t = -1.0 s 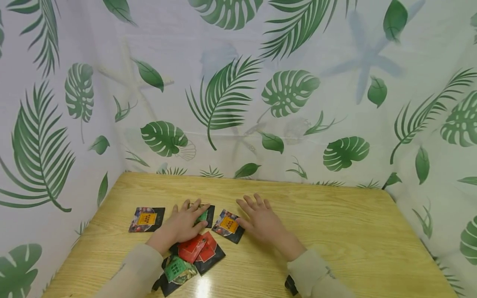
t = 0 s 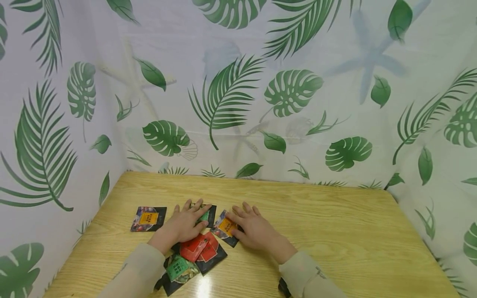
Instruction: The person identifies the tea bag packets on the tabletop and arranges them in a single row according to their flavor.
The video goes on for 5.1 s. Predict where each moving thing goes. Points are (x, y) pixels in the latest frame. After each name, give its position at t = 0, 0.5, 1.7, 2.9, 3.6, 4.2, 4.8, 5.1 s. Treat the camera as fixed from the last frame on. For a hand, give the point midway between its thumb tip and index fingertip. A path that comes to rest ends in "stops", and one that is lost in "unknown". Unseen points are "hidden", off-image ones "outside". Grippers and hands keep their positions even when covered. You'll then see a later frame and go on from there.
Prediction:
black tea packet with orange label: (227, 228) (229, 227) (255, 213) (275, 205) (279, 202) stops
right hand: (236, 215) (237, 215) (262, 204) (280, 197) (284, 195) (285, 195) unknown

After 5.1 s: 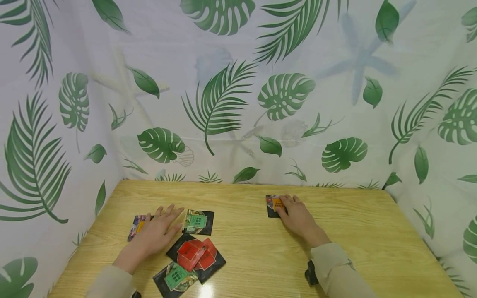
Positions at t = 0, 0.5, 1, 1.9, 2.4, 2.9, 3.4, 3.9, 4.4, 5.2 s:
black tea packet with orange label: (145, 228) (147, 228) (148, 228) (155, 217) (157, 214) (161, 212) (173, 205) (184, 202) (194, 201) (210, 203)
left hand: (195, 209) (175, 213) (168, 215) (174, 210) (173, 208) (175, 207) (185, 200) (195, 197) (207, 196) (221, 197)

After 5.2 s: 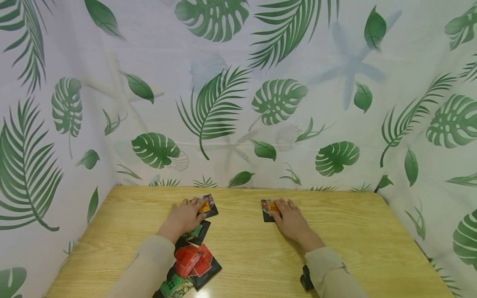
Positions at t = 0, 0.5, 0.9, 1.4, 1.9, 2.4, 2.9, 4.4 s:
black tea packet with orange label: (205, 207) (213, 208) (214, 208) (216, 208) (220, 209) (226, 210) (231, 211) hidden
left hand: (216, 202) (223, 203) (225, 203) (226, 203) (231, 204) unknown

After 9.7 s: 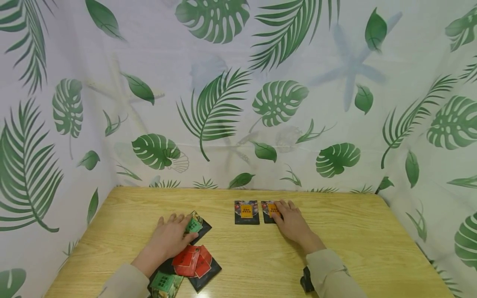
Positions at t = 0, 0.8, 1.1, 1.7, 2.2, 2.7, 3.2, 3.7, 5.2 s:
black tea packet with green label: (194, 227) (194, 225) (194, 224) (198, 220) (199, 220) (202, 217) (204, 216) (207, 216) (217, 212)
left hand: (205, 218) (206, 218) (207, 218) (213, 214) (213, 214) (216, 212) unknown

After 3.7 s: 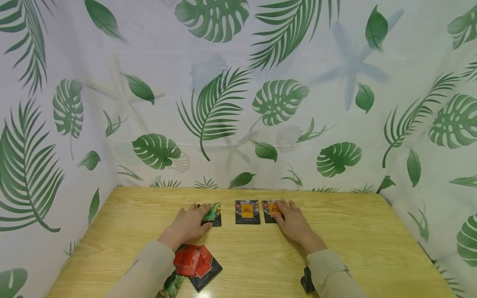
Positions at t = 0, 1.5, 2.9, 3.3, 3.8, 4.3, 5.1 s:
black tea packet with green label: (208, 215) (217, 211) stops
black tea packet with green label: (171, 286) (171, 286) (171, 286) (171, 286) (171, 286) (165, 284) (153, 268)
left hand: (222, 209) (230, 207) (220, 211) (206, 223) (194, 241) (186, 256) (176, 249)

